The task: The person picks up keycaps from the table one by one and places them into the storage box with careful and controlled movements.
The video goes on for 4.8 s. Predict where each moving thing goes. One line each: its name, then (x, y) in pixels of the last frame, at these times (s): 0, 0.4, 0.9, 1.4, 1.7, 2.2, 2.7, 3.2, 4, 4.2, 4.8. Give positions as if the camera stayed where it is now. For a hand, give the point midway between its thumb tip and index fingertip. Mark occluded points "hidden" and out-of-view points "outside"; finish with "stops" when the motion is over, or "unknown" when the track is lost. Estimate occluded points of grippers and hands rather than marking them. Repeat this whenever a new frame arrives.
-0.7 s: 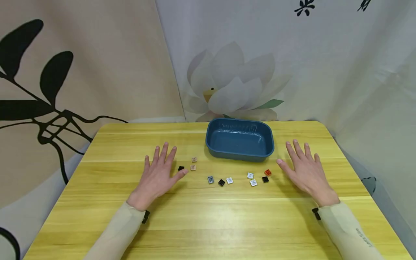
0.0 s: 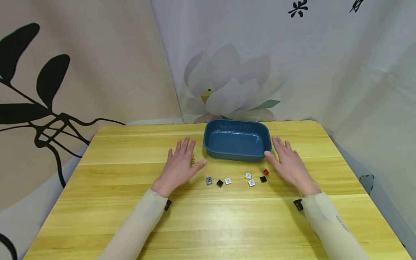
left hand: (197, 150) (209, 144) (206, 150) (205, 148) (207, 145) unknown
right hand: (266, 144) (264, 145) (261, 147) (265, 149) (262, 159) (258, 168) (264, 166) (269, 151) (244, 145) (240, 146) (239, 148)

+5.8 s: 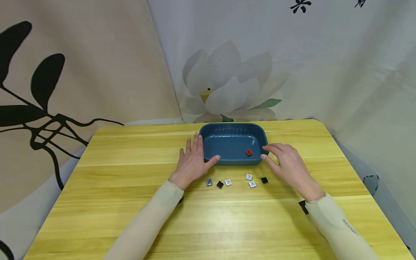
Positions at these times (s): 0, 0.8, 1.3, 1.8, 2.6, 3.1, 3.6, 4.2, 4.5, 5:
black keycap: (265, 180) (265, 180) (265, 183) (268, 183) (263, 164) (258, 150) (247, 142) (239, 144) (237, 145) (237, 147)
right hand: (258, 152) (258, 181) (259, 185) (261, 185) (256, 166) (251, 152) (240, 144) (232, 145) (230, 146) (232, 142)

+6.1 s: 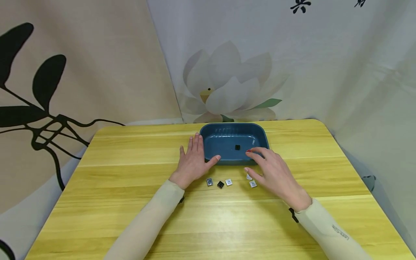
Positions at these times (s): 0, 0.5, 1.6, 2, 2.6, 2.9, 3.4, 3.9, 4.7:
white keycap: (253, 184) hidden (255, 182) (260, 177) (263, 160) (261, 155) (253, 147) (244, 142) (238, 147)
right hand: (241, 162) (249, 176) (251, 182) (255, 178) (258, 162) (255, 156) (248, 149) (238, 144) (232, 147)

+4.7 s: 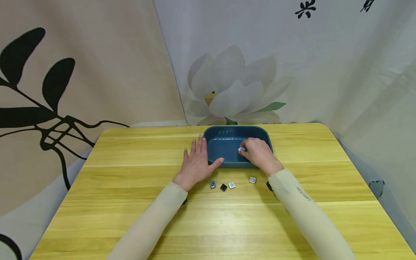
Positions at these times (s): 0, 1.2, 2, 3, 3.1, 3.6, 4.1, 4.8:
white keycap: (253, 180) (253, 180) (253, 180) hidden hidden hidden hidden (260, 168)
right hand: (236, 150) (241, 152) (246, 178) (245, 185) (245, 185) (248, 186) (250, 184) (252, 170)

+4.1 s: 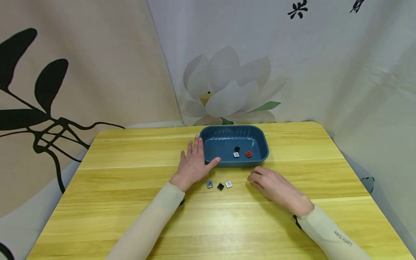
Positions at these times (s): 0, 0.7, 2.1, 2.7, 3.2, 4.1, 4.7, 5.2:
white keycap: hidden (256, 167) (246, 143) stops
right hand: (247, 183) (248, 169) (239, 144) (239, 142) (243, 149) (228, 180) (220, 188) (222, 188)

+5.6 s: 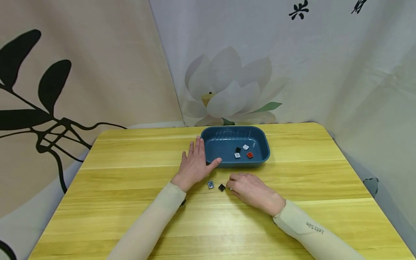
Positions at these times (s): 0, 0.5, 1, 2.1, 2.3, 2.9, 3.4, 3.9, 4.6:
right hand: (226, 189) (227, 189) (230, 179) (227, 151) (225, 148) (225, 146) (239, 141) (247, 150) (225, 177)

